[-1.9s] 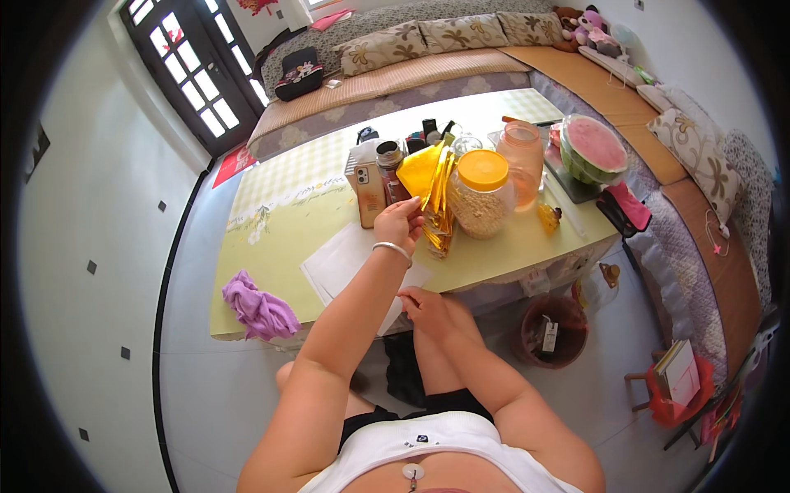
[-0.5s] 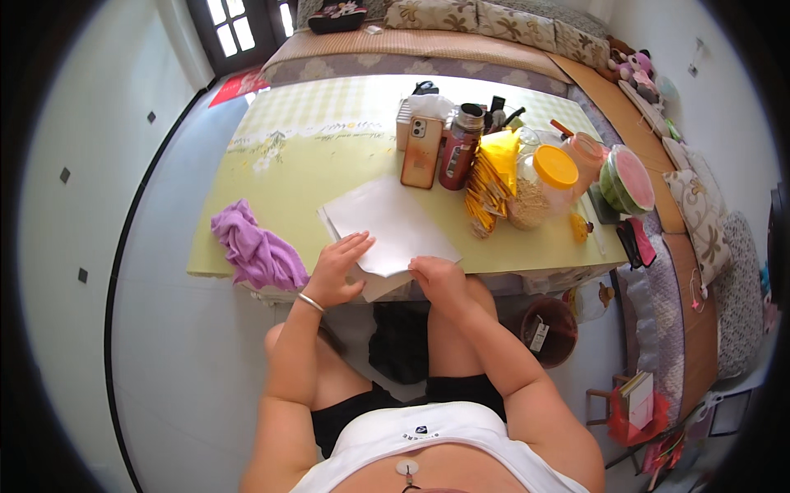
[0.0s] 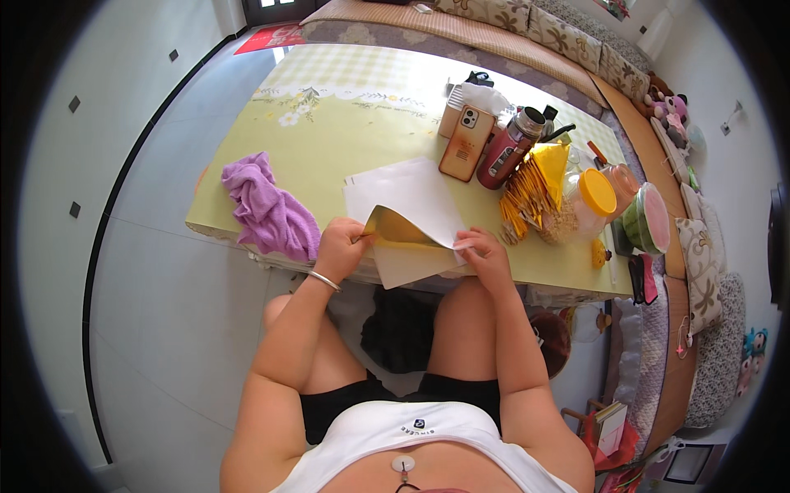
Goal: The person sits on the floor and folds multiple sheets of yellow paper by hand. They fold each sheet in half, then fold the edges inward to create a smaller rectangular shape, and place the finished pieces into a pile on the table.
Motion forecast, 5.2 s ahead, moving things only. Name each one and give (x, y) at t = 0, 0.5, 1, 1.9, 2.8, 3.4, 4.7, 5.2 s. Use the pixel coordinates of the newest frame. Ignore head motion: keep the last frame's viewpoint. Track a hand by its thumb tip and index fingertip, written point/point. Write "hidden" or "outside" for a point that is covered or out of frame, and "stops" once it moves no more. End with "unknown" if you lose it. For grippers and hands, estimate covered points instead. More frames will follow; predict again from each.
gold foil paper sheet with white back: (407, 213) (413, 212) (417, 226) (413, 226) (411, 223) (408, 221) (410, 232) (411, 227)
left hand: (372, 238)/(369, 235) (381, 239)/(378, 234) (373, 238)/(365, 243) (370, 236)/(364, 230) (419, 285)/(421, 241) (420, 287)/(417, 239) (374, 228)/(364, 222) (371, 219)/(372, 220)
right hand: (459, 251)/(458, 244) (458, 233)/(456, 235) (457, 225)/(466, 231) (454, 227)/(463, 229) (448, 225)/(458, 214) (408, 278)/(420, 230) (444, 237)/(455, 213) (458, 213)/(456, 215)

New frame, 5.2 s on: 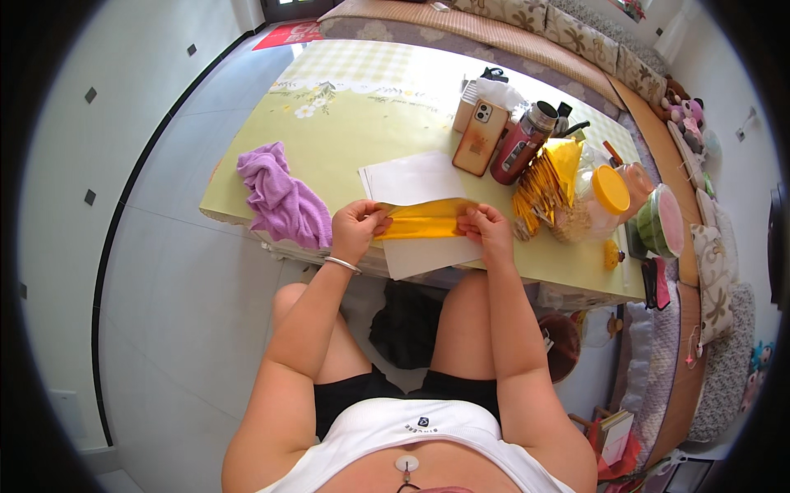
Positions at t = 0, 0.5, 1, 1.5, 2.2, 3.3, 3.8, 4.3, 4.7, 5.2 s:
gold foil paper sheet with white back: (422, 219) (427, 233) (430, 239) (434, 237) (426, 240) (438, 245) (435, 226) (431, 226) stops
left hand: (383, 209)/(384, 211) (387, 230)/(374, 234) (391, 247)/(379, 244) (403, 249)/(432, 234) (386, 260)/(391, 235) (398, 227)/(408, 230) (424, 273)/(428, 251) (409, 253)/(405, 250) (402, 252)/(402, 246) (400, 225)/(398, 220)
right hand: (470, 207)/(468, 209) (474, 220)/(474, 227) (473, 229)/(477, 232) (469, 229)/(476, 229) (461, 254)/(467, 225) (477, 250)/(469, 226) (447, 259)/(450, 256) (444, 256)/(450, 252) (442, 249)/(448, 245) (452, 216)/(462, 217)

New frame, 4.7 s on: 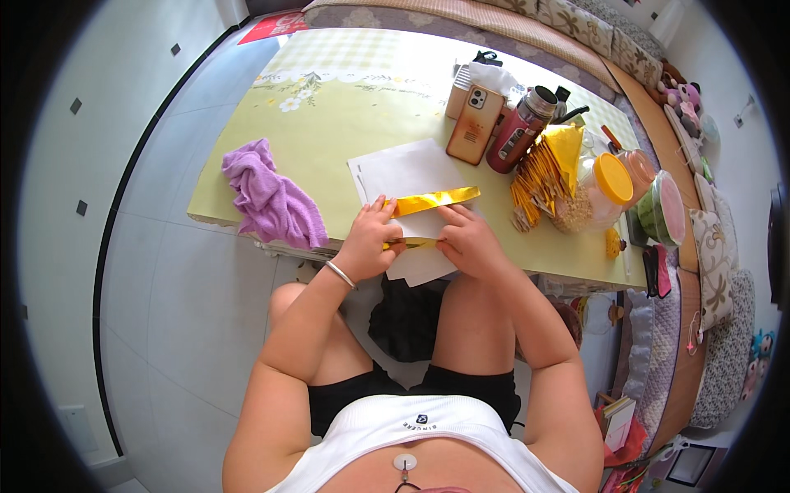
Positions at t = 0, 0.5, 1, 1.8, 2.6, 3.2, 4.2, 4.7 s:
gold foil paper sheet with white back: (425, 217) (424, 213) (419, 205) (418, 204) (419, 203) (398, 206) (396, 205) (414, 226)
left hand: (398, 247)/(397, 241) (394, 219)/(392, 215) (434, 237)/(428, 205) (440, 245)/(433, 207) (401, 230)/(388, 190) (419, 235)/(411, 236) (414, 234)/(406, 235) (373, 252)/(391, 232)
right hand: (439, 243)/(445, 239) (449, 208)/(458, 209) (442, 195)/(455, 198) (444, 193)/(456, 184) (457, 222)/(454, 210) (436, 221)/(445, 218) (415, 273)/(420, 224) (448, 254)/(438, 237)

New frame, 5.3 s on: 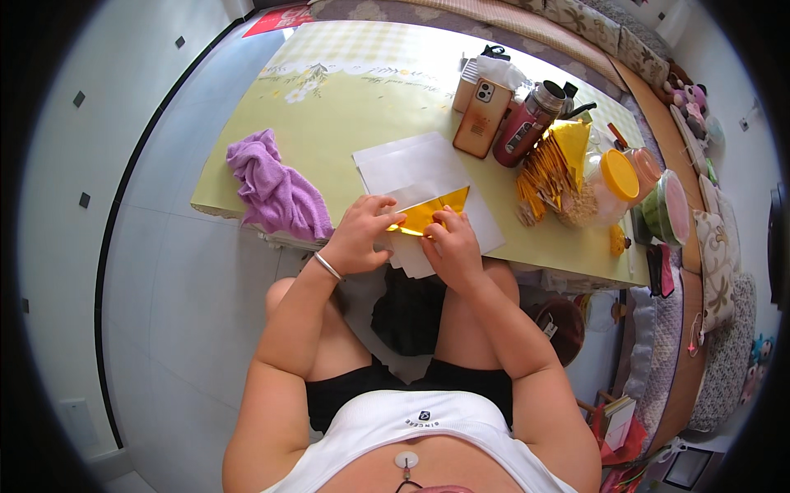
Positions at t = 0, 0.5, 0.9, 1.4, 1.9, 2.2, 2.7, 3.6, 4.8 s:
gold foil paper sheet with white back: (422, 213) (422, 210) (426, 209) (425, 209) (421, 215) (428, 218) (429, 216) (426, 198) (459, 219)
left hand: (388, 242)/(401, 218) (394, 213)/(384, 214) (394, 212)/(386, 211) (394, 229)/(389, 224) (403, 214)/(393, 196) (416, 227)/(415, 218) (396, 228)/(399, 211) (385, 208)/(380, 202) (400, 220)/(402, 215)
right hand: (422, 240)/(429, 232) (425, 229)/(433, 227) (423, 229)/(417, 208) (421, 229)/(417, 206) (443, 196)/(425, 159) (444, 209)/(426, 189) (460, 225)/(454, 190) (465, 209)/(467, 201) (497, 227)/(493, 216)

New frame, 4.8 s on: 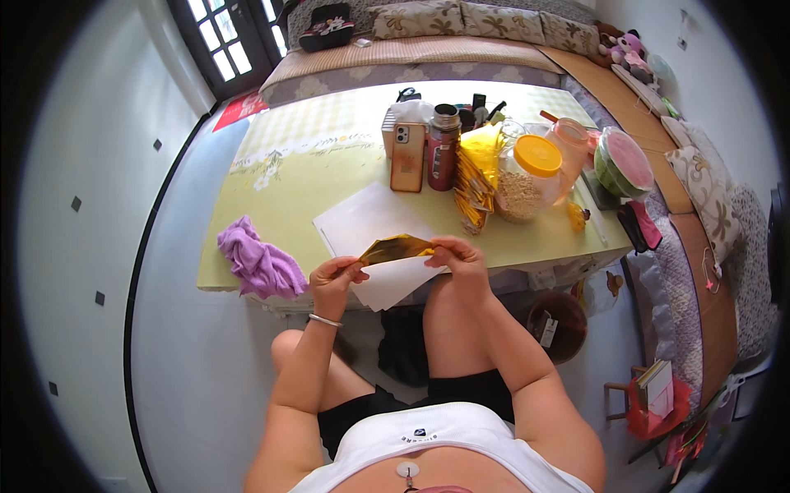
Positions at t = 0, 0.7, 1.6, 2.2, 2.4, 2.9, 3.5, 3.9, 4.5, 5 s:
gold foil paper sheet with white back: (396, 249) (481, 148) stops
gold foil paper sheet with white back: (374, 228) (374, 228) (374, 228) (374, 228) (374, 228) (383, 238) (373, 246) (374, 246) (377, 241) (372, 240)
left hand: (356, 264)/(356, 260) (459, 173)/(461, 166) (470, 166)/(467, 172) (474, 168)/(474, 176) (470, 168)/(463, 180) (402, 287)/(386, 256) (375, 313)/(372, 273) (360, 299)/(369, 275) (346, 255)/(340, 249) (345, 260)/(326, 240)
right hand: (440, 246)/(435, 238) (410, 288)/(406, 284) (420, 269)/(413, 262) (423, 264)/(415, 258) (431, 261)/(424, 253) (492, 217)/(506, 195) (437, 283)/(420, 260) (436, 281)/(423, 259) (418, 235)/(424, 235) (408, 227)/(423, 230)

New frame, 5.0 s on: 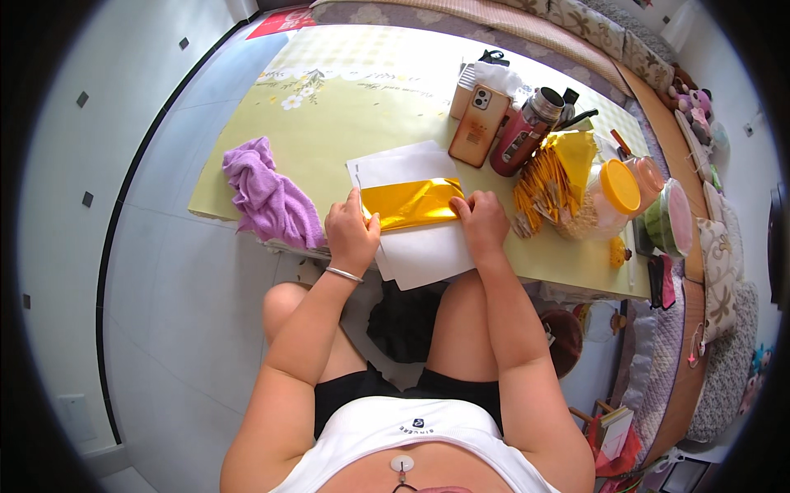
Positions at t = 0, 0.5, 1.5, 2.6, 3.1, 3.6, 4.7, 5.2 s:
gold foil paper sheet with white back: (412, 203) (413, 202) (411, 204) (433, 214) (430, 220) (437, 238) (439, 248) (439, 250)
left hand: (373, 216)/(358, 188) (370, 211)/(360, 187) (398, 262)/(377, 212) (388, 210)/(395, 204) (388, 208)/(390, 204) (400, 220)/(396, 224) (400, 250)/(392, 250) (402, 255)/(390, 258)
right hand: (454, 200)/(468, 208) (453, 199)/(468, 207) (445, 248)/(464, 210) (481, 211)/(480, 201) (476, 214)/(472, 218) (484, 226)/(484, 232) (483, 235)/(491, 241) (479, 241)/(490, 244)

